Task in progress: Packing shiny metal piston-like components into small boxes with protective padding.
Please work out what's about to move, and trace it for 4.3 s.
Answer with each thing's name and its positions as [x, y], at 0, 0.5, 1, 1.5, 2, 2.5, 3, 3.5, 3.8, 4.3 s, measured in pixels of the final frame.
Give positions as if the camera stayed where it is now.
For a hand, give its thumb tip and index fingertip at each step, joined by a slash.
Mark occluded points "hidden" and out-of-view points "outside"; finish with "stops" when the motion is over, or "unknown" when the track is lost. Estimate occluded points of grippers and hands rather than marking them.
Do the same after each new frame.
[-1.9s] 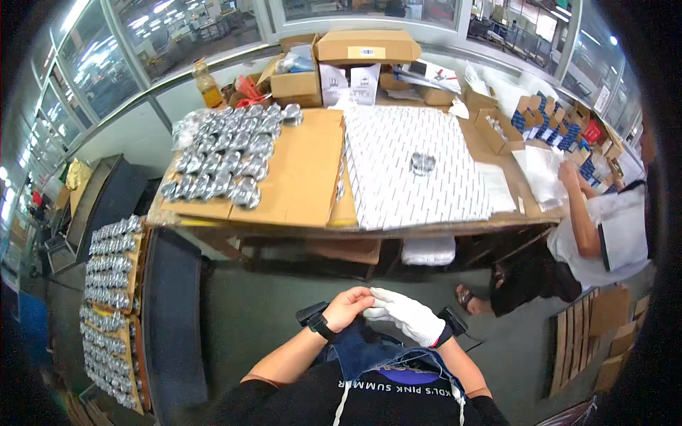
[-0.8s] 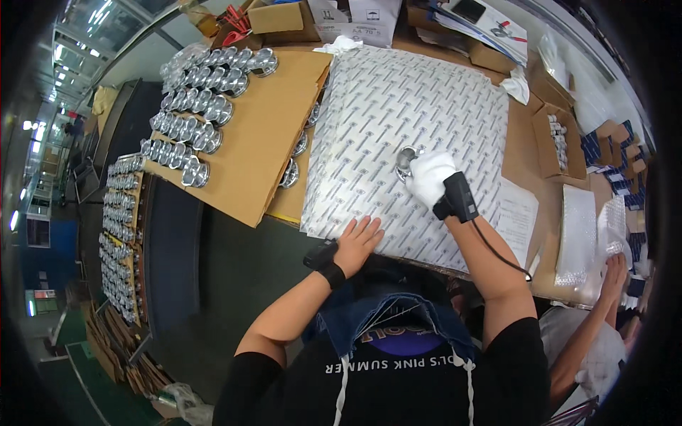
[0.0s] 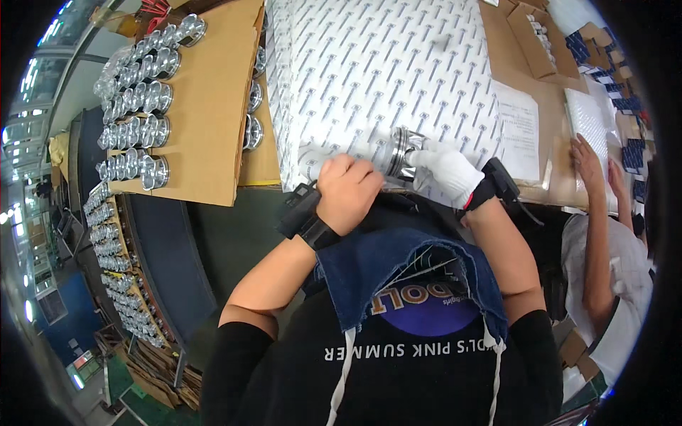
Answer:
shiny metal piston: [405, 153] [402, 141] [409, 109] hidden hidden hidden hidden hidden hidden hidden
printed white wrapping sheet: [386, 91] [383, 88] [388, 69] [393, 49] [378, 39] [388, 59] [376, 79] [405, 89] [400, 106] [407, 110]
left hand: [376, 185]/[378, 179] [388, 164]/[383, 148] [405, 114]/[392, 95] [414, 102]/[401, 61] [407, 134]/[408, 80] [399, 105]/[389, 51] [369, 99]/[369, 74] [409, 126]/[426, 87] [420, 123]/[429, 124] [426, 132]/[435, 121]
right hand: [411, 156]/[409, 162] [410, 145]/[407, 155] [426, 126]/[427, 121] [403, 119]/[408, 69] [415, 120]/[418, 73] [424, 107]/[420, 63] [414, 107]/[423, 70] [460, 115]/[446, 69] [448, 115]/[426, 96] [453, 131]/[435, 91]

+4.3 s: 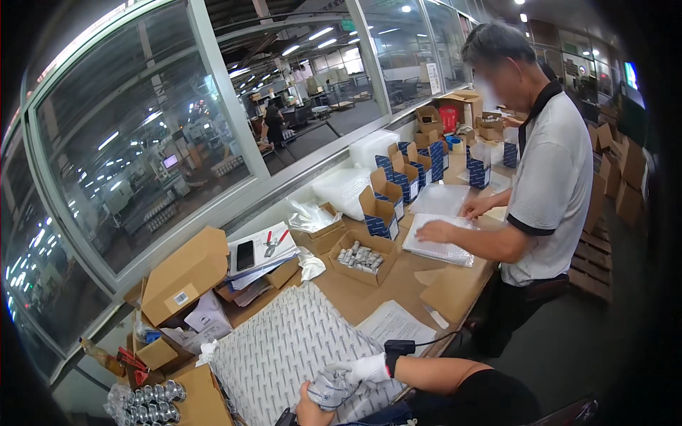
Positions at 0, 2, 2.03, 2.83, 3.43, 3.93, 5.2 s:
printed white wrapping sheet: [331, 388] [332, 394] [334, 397] [337, 398] [349, 401] [418, 298] [395, 287]
left hand: [337, 397]/[338, 388] [334, 391]/[334, 395] [333, 391]/[334, 394] [332, 398]/[331, 393] [340, 401]/[333, 390] outside/[318, 412] outside/[324, 424]
right hand: [351, 384]/[329, 371] [335, 398]/[313, 373] [335, 399]/[312, 373] [336, 391]/[325, 377] [348, 400]/[338, 388] [420, 294]/[420, 281] [383, 254]/[386, 249]

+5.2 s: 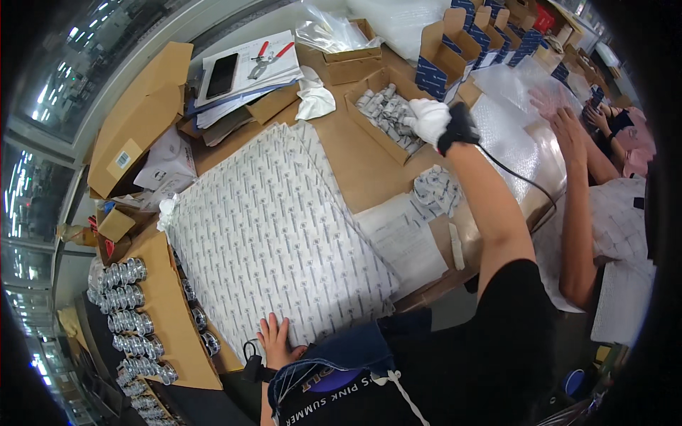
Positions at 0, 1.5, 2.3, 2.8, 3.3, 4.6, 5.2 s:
shiny metal piston: [134, 271] [134, 271] [137, 265] [156, 270] [301, 289] [298, 328] hidden
printed white wrapping sheet: [277, 234] [277, 234] [277, 234] [277, 234] [277, 234] [287, 245] [292, 235]
left hand: [304, 351]/[287, 319] [303, 347]/[291, 325] [303, 320]/[302, 310] [304, 324]/[295, 308] [285, 352]/[282, 351] [290, 354]/[283, 351] [285, 298]/[274, 278]
right hand: [428, 120]/[435, 115] [411, 217]/[403, 171] [153, 262]/[141, 247] [167, 266]/[157, 261] [331, 290]/[324, 281] [303, 323]/[313, 321] [307, 289]/[301, 282]

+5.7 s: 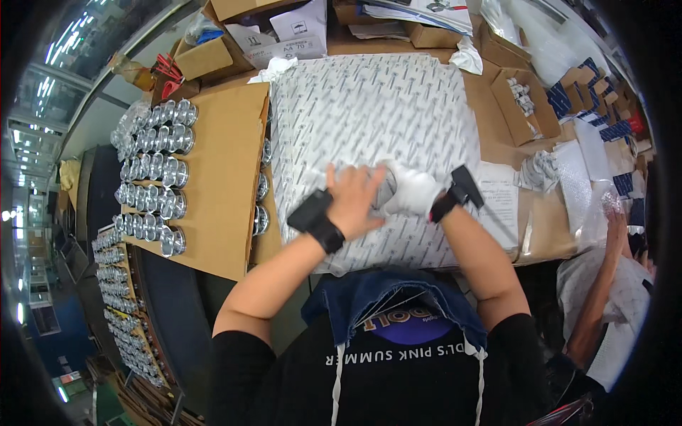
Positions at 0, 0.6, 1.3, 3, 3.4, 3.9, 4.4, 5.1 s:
printed white wrapping sheet: [378, 176] [387, 207] [394, 180] [402, 207] [409, 209] [419, 209] [538, 181] [546, 176]
left hand: [380, 216]/[373, 166] [382, 232]/[384, 191] [382, 206]/[370, 162] [413, 225]/[416, 202] [406, 223]/[410, 193] [413, 223]/[416, 195] [375, 248]/[370, 204] [374, 242]/[359, 197]
right hand: [392, 207]/[388, 172] [398, 232]/[390, 188] [421, 192]/[424, 158] [405, 233]/[409, 177] [411, 223]/[415, 180] [419, 225]/[420, 185] [534, 181]/[537, 165] [503, 113]/[503, 103]

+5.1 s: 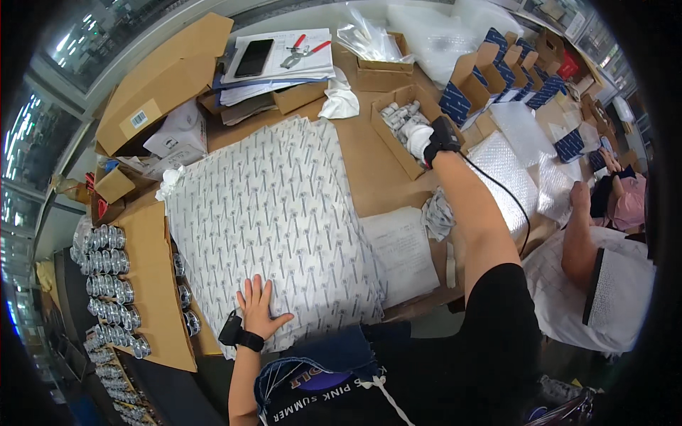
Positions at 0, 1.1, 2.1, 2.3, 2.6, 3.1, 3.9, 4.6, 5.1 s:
shiny metal piston: [140, 346] [140, 346] [140, 346] [136, 350] [149, 339] [260, 306] [302, 284] stops
left hand: [291, 318]/[267, 283] [288, 317]/[265, 285] [285, 330]/[278, 322] [282, 323]/[278, 314] [291, 307]/[285, 295] [273, 328]/[272, 324] [290, 341]/[286, 312] [292, 332]/[282, 314] [285, 331]/[279, 313]
right hand: [399, 142]/[399, 130] [436, 197]/[442, 166] [152, 320]/[135, 306] [148, 342]/[137, 338] [153, 337]/[153, 332] [260, 302]/[266, 295] [341, 297]/[338, 265] [322, 285]/[298, 263] [322, 288]/[304, 272]

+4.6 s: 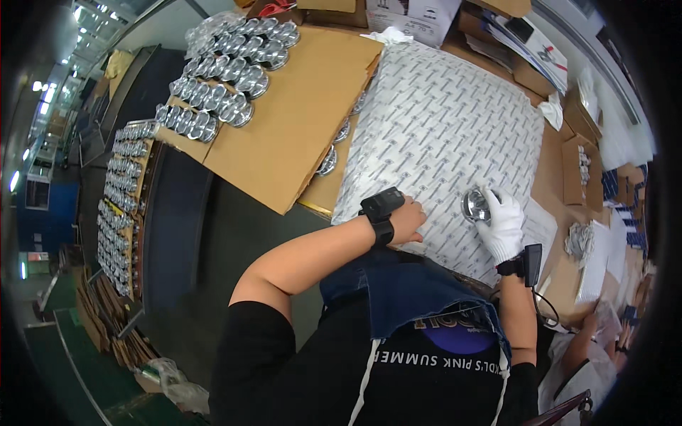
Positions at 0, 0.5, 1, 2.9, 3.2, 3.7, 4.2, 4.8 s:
left hand: [416, 243]/[418, 220] [432, 236]/[428, 216] [440, 219]/[454, 222] [446, 238]/[444, 231] [456, 225]/[461, 219] [483, 217]/[485, 221] [464, 147]/[464, 149] [466, 167]/[463, 166]
right hand: [485, 221]/[487, 188] [485, 223]/[488, 199] [488, 225]/[490, 204] [477, 212]/[486, 184] [427, 233]/[435, 190] [441, 213]/[443, 184] [421, 217]/[438, 200] [431, 219]/[438, 208]

